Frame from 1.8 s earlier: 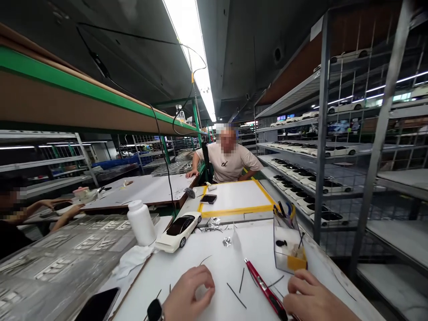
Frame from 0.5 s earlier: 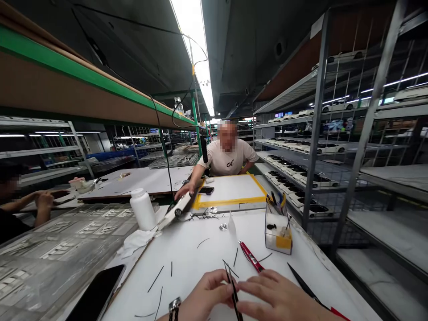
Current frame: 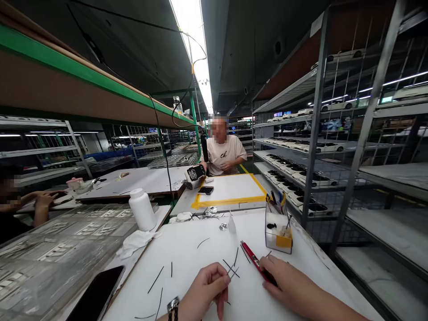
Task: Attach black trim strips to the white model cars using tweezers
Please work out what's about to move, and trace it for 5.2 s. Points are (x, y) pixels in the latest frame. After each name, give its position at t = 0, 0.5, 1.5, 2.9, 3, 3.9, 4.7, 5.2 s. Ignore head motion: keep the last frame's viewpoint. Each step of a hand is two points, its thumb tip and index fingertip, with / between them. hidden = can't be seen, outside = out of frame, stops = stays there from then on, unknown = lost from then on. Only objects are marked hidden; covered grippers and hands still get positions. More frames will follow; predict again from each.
black metal tweezers: (220, 295) (219, 284) (216, 280) (213, 279) (213, 280) (215, 282) (215, 292) (212, 285)
left hand: (232, 273)/(226, 283) (229, 270)/(223, 280) (228, 268)/(223, 279) (221, 272)/(221, 277) (221, 273)/(221, 277) (218, 274)/(224, 276) (228, 274)/(224, 272) (225, 268)/(221, 266)
right hand: (270, 283)/(264, 277) (277, 270)/(270, 266) (274, 273)/(282, 279) (274, 271)/(285, 281) stops

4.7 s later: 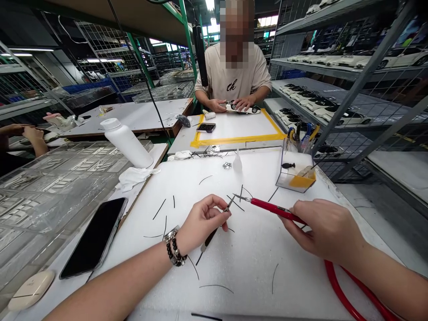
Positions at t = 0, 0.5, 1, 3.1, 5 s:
red utility knife: (273, 209) (273, 209) (276, 201) (263, 186) (263, 186)
left hand: (231, 213)/(226, 209) (228, 209)/(222, 205) (225, 206)/(226, 203) (224, 195)/(227, 204) unknown

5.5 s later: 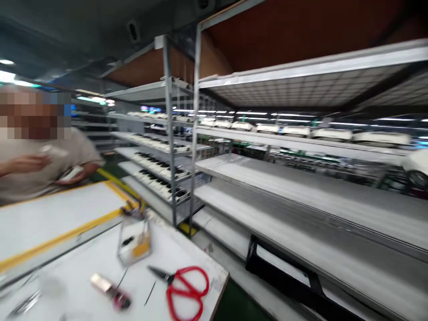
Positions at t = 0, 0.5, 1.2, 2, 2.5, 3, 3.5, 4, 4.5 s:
white model car with black roof: (348, 219) outside outside outside outside outside outside outside outside

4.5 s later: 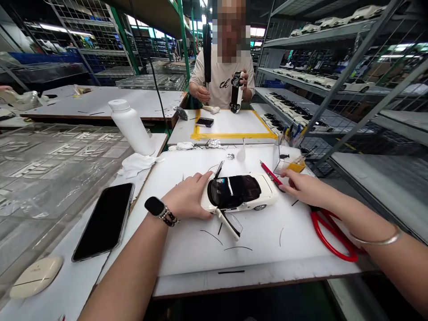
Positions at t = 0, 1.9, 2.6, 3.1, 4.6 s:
red utility knife: (273, 176) (264, 175) stops
black metal tweezers: hidden (306, 231) (273, 229) (271, 236) (306, 187)
black trim strip: (220, 228) (220, 228) (220, 228) (220, 228) (229, 212)
left hand: (212, 215)/(213, 172) (239, 195)/(238, 211) (206, 167)/(210, 184) (227, 197)/(231, 198) (238, 207)/(241, 212)
right hand: (281, 185)/(280, 179) (267, 219)/(275, 231) (249, 226)/(252, 229) (259, 237)/(266, 243) (282, 172)/(282, 172)

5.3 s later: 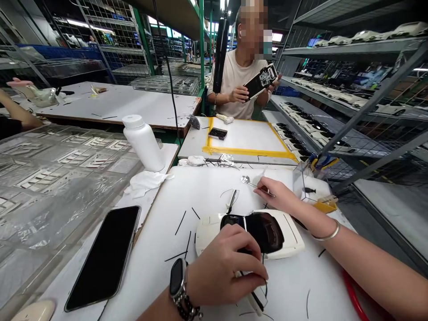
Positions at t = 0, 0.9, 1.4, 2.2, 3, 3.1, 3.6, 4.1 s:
black metal tweezers: (265, 190) (265, 191) (304, 199) outside outside outside outside outside
left hand: (265, 275)/(268, 280) (268, 277)/(270, 282) (266, 269)/(271, 276) (280, 278)/(284, 280) (283, 284)/(283, 284) (283, 283)/(283, 285) (282, 280)/(281, 283) (281, 280)/(285, 273)
right hand: (256, 190)/(261, 192) (256, 191)/(261, 193) (291, 193)/(304, 200) outside outside outside outside outside

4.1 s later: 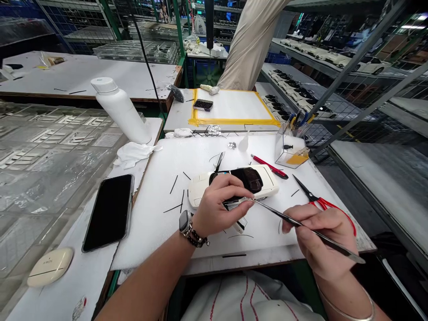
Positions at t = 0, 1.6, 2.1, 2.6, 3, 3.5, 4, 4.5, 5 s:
black metal tweezers: (308, 231) hidden hidden (342, 248) (300, 200) stops
red-handled scissors: (322, 204) (322, 204) (322, 204) (322, 204) (322, 204) (340, 209) (334, 216) (323, 229) (329, 228)
left hand: (252, 201)/(254, 196) (244, 200)/(250, 203) (245, 201)/(250, 204) (243, 201)/(250, 204) (242, 201)/(248, 205) (241, 206)/(244, 209) (239, 209)/(242, 213) stops

